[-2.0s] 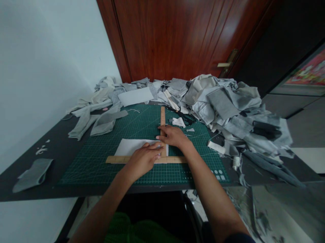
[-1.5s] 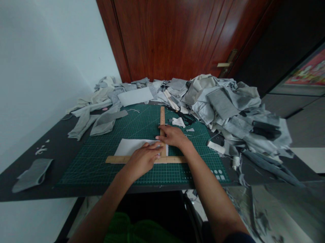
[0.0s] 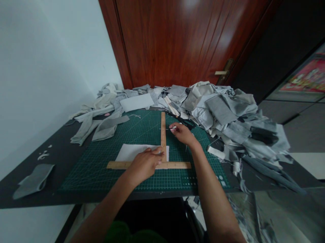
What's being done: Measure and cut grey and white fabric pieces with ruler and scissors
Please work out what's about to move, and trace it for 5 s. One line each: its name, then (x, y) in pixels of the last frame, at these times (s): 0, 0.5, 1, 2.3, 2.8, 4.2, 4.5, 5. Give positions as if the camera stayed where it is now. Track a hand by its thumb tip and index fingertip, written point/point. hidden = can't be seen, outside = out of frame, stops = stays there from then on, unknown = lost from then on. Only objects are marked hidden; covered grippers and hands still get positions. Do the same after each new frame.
pink tailor's chalk: (173, 129) hidden hidden (169, 147) (168, 148) (167, 157) (167, 159) (169, 140)
right hand: (171, 131)/(168, 129) (164, 138)/(158, 136) (164, 138)/(158, 136) (169, 149)/(168, 146) (169, 148)/(168, 148) (169, 158)/(168, 160) (169, 161)/(169, 163) (169, 140)/(169, 143)

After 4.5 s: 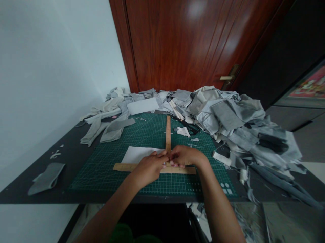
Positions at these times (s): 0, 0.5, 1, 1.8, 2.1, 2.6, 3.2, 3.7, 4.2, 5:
wooden ruler: (168, 138) (168, 138) (169, 139) (168, 139) (173, 133) (173, 135) (160, 140) (162, 139) (164, 138) (163, 137)
pink tailor's chalk: (172, 163) (173, 144) (175, 137) hidden hidden hidden hidden hidden hidden hidden
left hand: (161, 166)/(170, 162) (162, 165)/(171, 160) (162, 165)/(170, 160) (161, 165)/(166, 156) (161, 165)/(163, 171) (161, 168)/(163, 173) (163, 173)/(163, 179) (163, 173)/(162, 179) (163, 171)/(163, 175) (164, 171)/(166, 171)
right hand: (174, 164)/(174, 167) (174, 144)/(174, 147) (175, 135)/(175, 138) (162, 143)/(170, 142) (173, 139)/(178, 139) (174, 139)/(179, 143) (160, 138)/(164, 146) (160, 138)/(165, 145) stops

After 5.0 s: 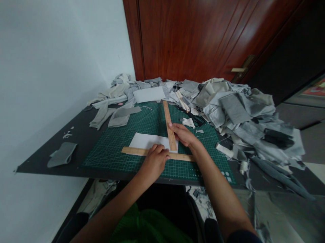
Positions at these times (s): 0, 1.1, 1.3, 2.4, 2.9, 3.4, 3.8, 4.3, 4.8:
wooden ruler: (170, 125) (161, 132) (161, 130) (168, 129) (178, 124) (176, 124) (173, 126) (177, 123) (174, 124)
left hand: (169, 157)/(170, 157) (165, 155)/(170, 153) (165, 155)/(170, 155) (176, 193)/(170, 158) (173, 188)/(171, 157) (175, 189)/(171, 157) (176, 192)/(171, 158) (175, 189)/(171, 157) (175, 189)/(171, 157)
right hand: (168, 124)/(171, 132) (161, 132)/(166, 139) (161, 131)/(166, 138) (166, 129)/(171, 136) (177, 123)/(180, 129) (174, 123)/(177, 130) stops

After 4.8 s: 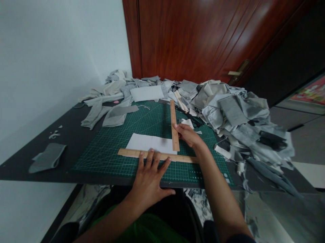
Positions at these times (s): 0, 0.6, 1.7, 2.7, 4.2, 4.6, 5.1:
wooden ruler: (174, 125) (156, 136) (137, 153) (138, 128) stops
right hand: (174, 124)/(176, 132) (155, 140)/(157, 146) (128, 154)/(140, 163) (128, 146)/(120, 147) (151, 126)/(149, 135) (148, 130)/(148, 137) (133, 141)/(139, 141)

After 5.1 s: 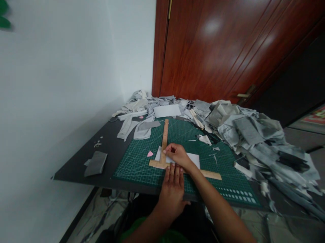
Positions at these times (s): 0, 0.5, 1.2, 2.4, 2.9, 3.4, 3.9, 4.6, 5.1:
right hand: (164, 152)/(167, 152) (162, 153)/(161, 148) (162, 153)/(161, 148) (162, 153)/(159, 146) (162, 153)/(159, 147) (162, 153)/(159, 147) (162, 155)/(159, 147) (162, 157)/(160, 150) (155, 160)/(159, 158)

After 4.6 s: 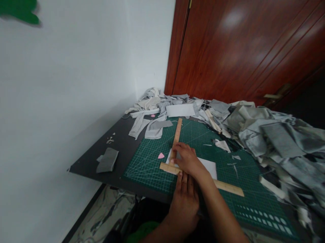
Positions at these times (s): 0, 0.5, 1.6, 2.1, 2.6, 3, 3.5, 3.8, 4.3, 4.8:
pink tailor's chalk: (161, 156) (161, 156) (161, 156) (162, 157) (165, 152) (167, 149) (166, 160) stops
left hand: (203, 212)/(196, 180) (204, 213)/(196, 181) (206, 216)/(203, 183) (164, 166)/(169, 160) (163, 153)/(164, 159) (168, 149)/(169, 151) (168, 157)/(168, 161) (167, 159)/(169, 162) (167, 162)/(169, 166) (165, 161)/(168, 165)
right hand: (174, 159)/(172, 152) (167, 162)/(171, 161) (169, 170)/(170, 160) (170, 168)/(170, 159) (168, 169)/(170, 159) (169, 168)/(169, 156) (170, 168)/(171, 159) stops

